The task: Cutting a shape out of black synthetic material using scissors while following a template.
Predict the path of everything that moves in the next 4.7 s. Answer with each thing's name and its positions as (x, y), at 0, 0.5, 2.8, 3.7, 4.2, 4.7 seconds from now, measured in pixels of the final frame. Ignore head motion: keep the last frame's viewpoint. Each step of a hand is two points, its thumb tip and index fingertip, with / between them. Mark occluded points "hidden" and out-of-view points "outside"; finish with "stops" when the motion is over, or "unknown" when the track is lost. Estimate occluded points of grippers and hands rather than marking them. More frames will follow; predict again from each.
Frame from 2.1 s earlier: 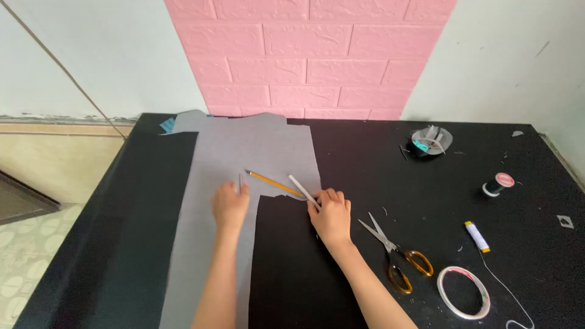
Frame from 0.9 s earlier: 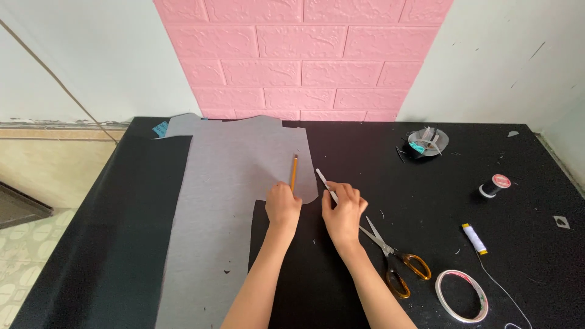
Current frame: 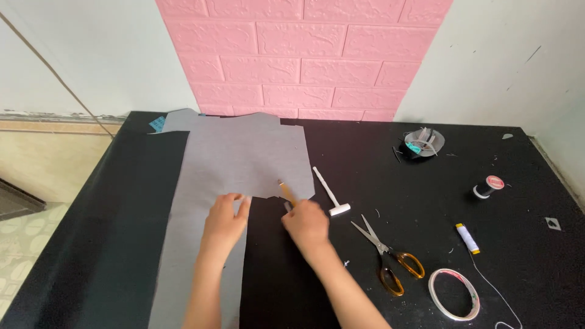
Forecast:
orange pencil: (291, 196) (432, 189) (407, 213) stops
white T-shaped tool: (328, 192) (328, 192) (328, 192) (382, 178) stops
thin metal craft tool: (287, 207) (417, 186) (432, 204) stops
black synthetic sheet with grey backing: (205, 219) (202, 217) (201, 215) (238, 223) (246, 215) (245, 212)
left hand: (247, 198)/(242, 198) (244, 252)/(215, 225) (209, 276)/(192, 247) (271, 291)/(253, 258) (289, 280)/(267, 251) (291, 280)/(268, 251)
right hand: (290, 210)/(298, 218) (428, 197)/(432, 200) outside (379, 198)/(382, 188) (411, 294)/(389, 288) outside

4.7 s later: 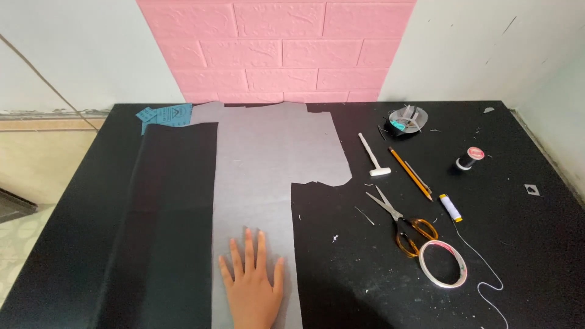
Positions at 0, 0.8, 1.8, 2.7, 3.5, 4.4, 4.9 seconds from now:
orange pencil: (410, 174) (404, 167) (430, 205) (480, 228) (431, 227) (407, 199) (408, 205)
orange-handled scissors: (399, 218) (399, 218) (399, 218) (399, 218) (399, 218) (399, 218) (366, 257)
left hand: (286, 261)/(262, 234) (291, 262)/(274, 232) (282, 261)/(268, 234) (286, 260)/(270, 232) (286, 260)/(270, 232) (301, 273)/(286, 236) (287, 317)/(284, 282)
right hand: outside (404, 177)/(411, 170) (428, 210)/(428, 214) (470, 228)/(475, 231) (420, 234)/(420, 234) (405, 214)/(412, 209) (384, 264)/(388, 257)

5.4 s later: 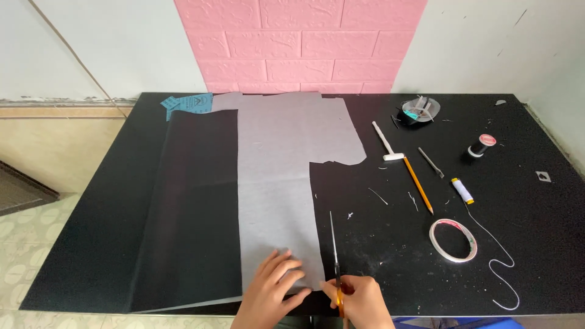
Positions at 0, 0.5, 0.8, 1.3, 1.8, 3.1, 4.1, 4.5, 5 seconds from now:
orange-handled scissors: (336, 266) (350, 254) (358, 259) (379, 304) (366, 321) (366, 323) (364, 320) (364, 320) (363, 311)
black synthetic sheet with grey backing: (255, 180) (258, 180) (260, 177) (268, 185) stops
left hand: (309, 289)/(302, 278) (318, 276)/(313, 265) (321, 278)/(340, 295) (336, 271)/(347, 273) (343, 272)/(346, 274) (343, 271)/(342, 268) stops
right hand: (323, 283)/(328, 297) (329, 266)/(332, 278) (337, 272)/(339, 285) (380, 312)/outside outside outside outside outside (353, 325)/outside

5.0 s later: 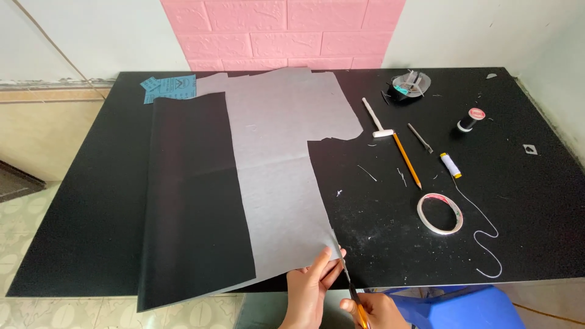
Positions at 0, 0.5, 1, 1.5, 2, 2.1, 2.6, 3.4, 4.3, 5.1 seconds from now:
orange-handled scissors: (351, 284) (351, 286) (351, 282) (350, 278) (349, 278) (350, 278) (349, 275) (347, 272) (347, 266) (346, 264)
left hand: (329, 247)/(332, 243) (329, 247)/(331, 242) (329, 248)/(330, 241) (329, 248)/(334, 246) (330, 249)/(332, 244) (330, 249)/(331, 243) (329, 248)/(331, 243) (332, 252)/(331, 246) (332, 254)/(325, 245) (331, 255)/(326, 255)
right hand: (342, 298)/(360, 322) (341, 301)/(363, 324) (341, 297)/(363, 322) (335, 287)/(361, 312) (336, 290)/(360, 317) (337, 290)/(361, 317) (338, 287)/(362, 313) (333, 282)/(355, 308) (331, 270)/(355, 303) (352, 282)/(351, 299)

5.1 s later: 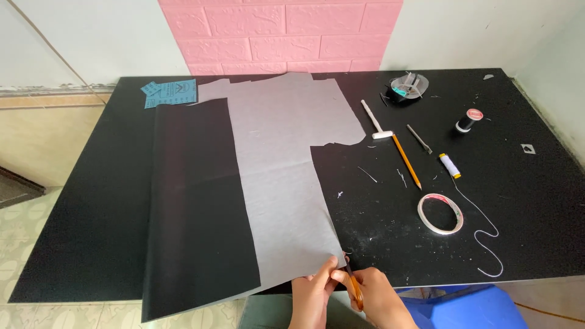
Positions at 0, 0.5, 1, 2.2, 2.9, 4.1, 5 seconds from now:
orange-handled scissors: (347, 265) (347, 265) (344, 256) (344, 251) (343, 247) stops
left hand: (333, 256)/(328, 256) (332, 255)/(327, 246) (336, 260)/(325, 245) (338, 258)/(327, 244) (335, 257)/(323, 239) (332, 261)/(325, 287) (332, 262)/(323, 287)
right hand: (353, 283)/(353, 301) (352, 284)/(353, 301) (329, 260)/(351, 291) (331, 253)/(356, 287) (328, 249)/(350, 282) (323, 248)/(345, 282) (325, 254)/(346, 283)

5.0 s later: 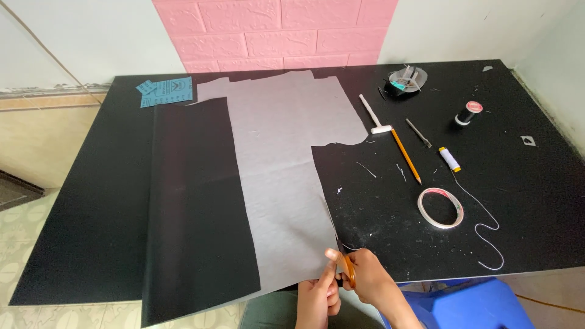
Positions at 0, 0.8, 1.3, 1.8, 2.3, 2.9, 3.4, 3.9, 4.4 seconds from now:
orange-handled scissors: (339, 244) (338, 237) (336, 234) (336, 234) (334, 230) (332, 223) (332, 223) (329, 215) (329, 215)
left hand: (333, 258)/(324, 283) (330, 260)/(333, 281) (330, 259)/(337, 280) (330, 259)/(336, 281) (330, 259)/(336, 282) stops
right hand: (325, 251)/(346, 279) (322, 243)/(348, 269) (323, 242)/(349, 264) (332, 254)/(347, 267) (324, 242)/(347, 263) (316, 227)/(348, 249) (318, 230)/(349, 249) (314, 217)/(343, 244) (313, 217)/(344, 240)

